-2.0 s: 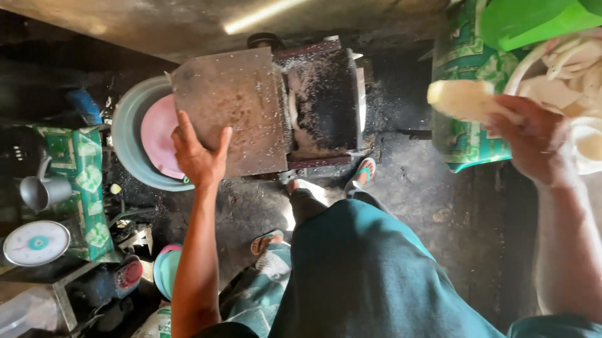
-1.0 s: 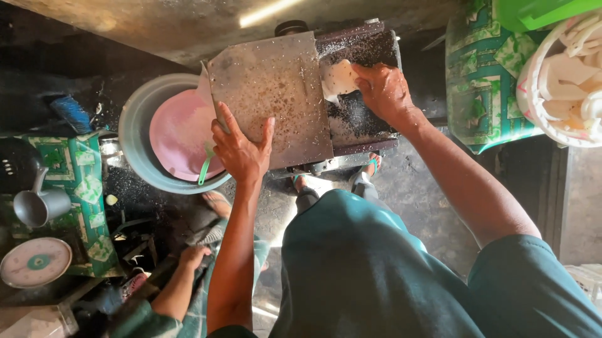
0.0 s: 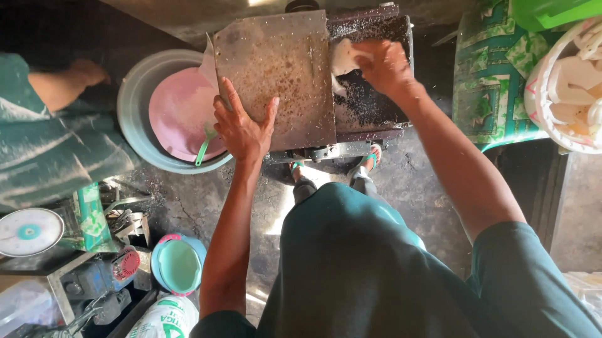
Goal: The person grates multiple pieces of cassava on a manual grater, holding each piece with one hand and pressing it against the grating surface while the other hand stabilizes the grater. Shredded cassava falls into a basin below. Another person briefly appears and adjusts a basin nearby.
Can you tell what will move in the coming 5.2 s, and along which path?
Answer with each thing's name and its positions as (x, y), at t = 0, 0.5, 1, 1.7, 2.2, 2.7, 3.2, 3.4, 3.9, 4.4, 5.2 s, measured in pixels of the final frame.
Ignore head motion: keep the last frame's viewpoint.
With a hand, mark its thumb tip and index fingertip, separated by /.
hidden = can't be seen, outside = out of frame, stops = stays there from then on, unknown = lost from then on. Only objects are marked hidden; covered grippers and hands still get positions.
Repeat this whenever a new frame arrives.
long peeled cassava piece: (346, 57) (352, 79) (344, 78) (366, 102) (350, 102) (357, 58) (345, 86) (343, 87) (349, 85) (344, 86) hidden
right hand: (362, 60)/(358, 44) (370, 71)/(380, 59) (357, 82)/(353, 64) (382, 96)/(378, 89) (361, 103)/(356, 94) (363, 56)/(369, 51) (345, 75)/(363, 57) (341, 79)/(357, 67) (364, 85)/(359, 81) (353, 87)/(353, 85) (350, 89)/(345, 90)

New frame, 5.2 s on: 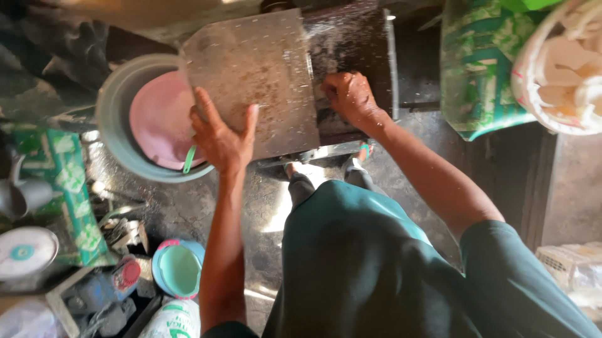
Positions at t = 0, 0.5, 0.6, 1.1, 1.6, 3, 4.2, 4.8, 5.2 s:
curved peeled cassava slice: hidden hidden (600, 90) (595, 85) (454, 67) (321, 60) (325, 87) stops
left hand: (257, 109)/(197, 90) (255, 103)/(204, 84) (255, 104)/(206, 85) (257, 102)/(209, 83) (252, 105)/(196, 89) stops
right hand: (331, 89)/(326, 91) (566, 90)/(594, 77) (565, 110)/(592, 99) outside (505, 57)/(506, 40) (327, 63)/(320, 44) (330, 85)/(340, 66) (348, 62)/(341, 60) (341, 74)/(337, 80)

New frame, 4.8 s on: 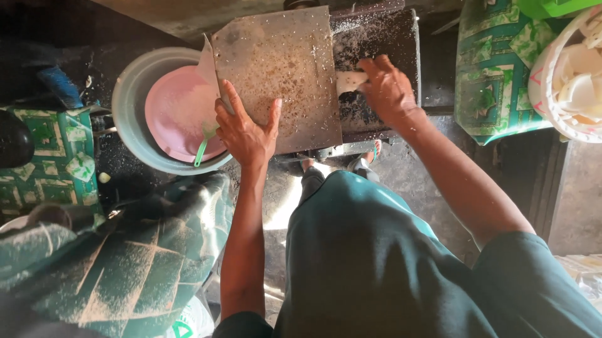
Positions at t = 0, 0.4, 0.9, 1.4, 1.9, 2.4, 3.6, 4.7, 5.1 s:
round peeled cassava piece: hidden hidden hidden hidden hidden hidden (488, 52) (346, 61) (345, 62)
left hand: (276, 100)/(223, 83) (277, 98)/(224, 81) (277, 98)/(225, 81) (277, 98)/(224, 81) (278, 98)/(226, 81) (285, 100)/(235, 81) (275, 100)/(227, 83) stops
right hand: (373, 61)/(367, 59) (364, 73)/(360, 79) (352, 72)/(349, 75) (365, 69)/(363, 80) (360, 67)/(359, 74) (364, 68)/(355, 72) (536, 63)/(517, 21) (350, 70)/(356, 40) (343, 66)/(347, 41)

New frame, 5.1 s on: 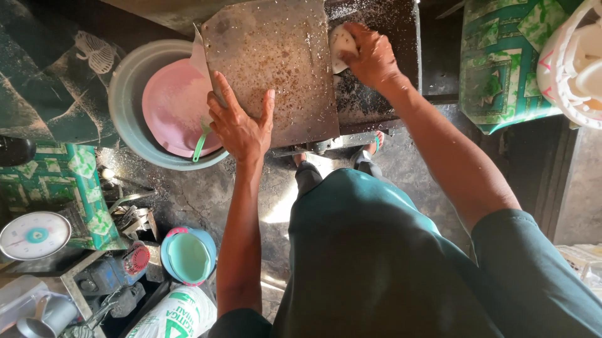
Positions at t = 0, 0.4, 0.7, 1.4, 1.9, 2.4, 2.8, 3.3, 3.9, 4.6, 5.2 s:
round peeled cassava piece: (342, 48) (354, 74) (343, 71) (344, 72) (340, 71) (345, 70) (340, 72) (341, 72) (337, 70) (336, 67) hidden
left hand: (269, 90)/(214, 74) (268, 91)/(215, 74) (268, 91)/(215, 75) (270, 90)/(215, 74) (269, 90)/(215, 74) (269, 91)/(216, 74) (267, 91)/(214, 75) (267, 91)/(215, 74) (268, 89)/(215, 72) (270, 88)/(218, 72) (277, 89)/(232, 69)
right hand: (340, 53)/(345, 25) (360, 76)/(358, 51) (347, 72)/(356, 52) (347, 74)/(354, 75) (346, 78)/(349, 70) (362, 57)/(349, 55) (365, 70)/(356, 53) (367, 65)/(368, 65) (358, 62)/(358, 76) (348, 58)/(346, 71) (537, 44)/(536, 38)

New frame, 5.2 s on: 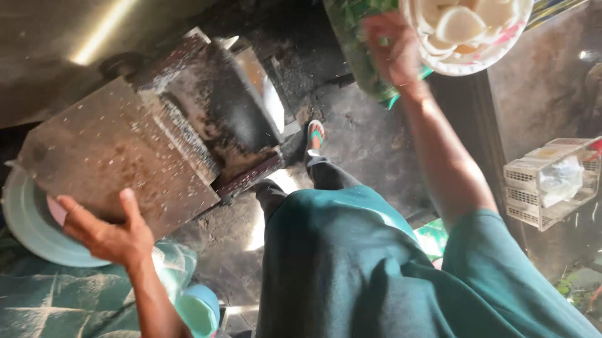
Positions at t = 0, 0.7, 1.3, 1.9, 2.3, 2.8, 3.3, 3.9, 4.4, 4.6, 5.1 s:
small speckled cassava piece: hidden hidden (219, 117) (210, 112) (214, 109) (210, 110) (202, 120) (198, 122) (195, 121) (194, 121) hidden
right hand: (368, 33)/(363, 29) (465, 37)/(458, 30) (230, 116)/(211, 89) (217, 109)/(207, 88) (221, 107)/(227, 84) (217, 107)/(219, 93) (220, 103)/(222, 115) (198, 112)/(209, 115) (208, 117)/(201, 121) (210, 118)/(203, 121) (295, 51)/(291, 52)

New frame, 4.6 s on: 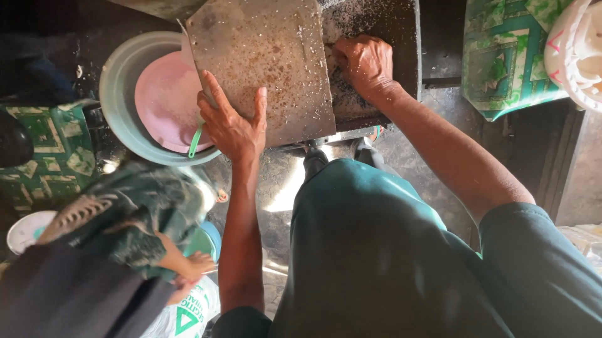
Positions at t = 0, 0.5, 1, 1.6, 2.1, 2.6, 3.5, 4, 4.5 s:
broad speckled cassava piece: hidden hidden outside outside outside (490, 51) (341, 52) (336, 60) (338, 63)
left hand: (261, 88)/(204, 74) (271, 91)/(219, 74) (267, 86)/(226, 67) (271, 83)/(228, 66) unknown
right hand: (346, 59)/(340, 59) (489, 16)/(483, 16) outside outside outside (521, 64)/(517, 23) (360, 57)/(347, 33) (357, 59)/(355, 51) (341, 66)/(342, 46)

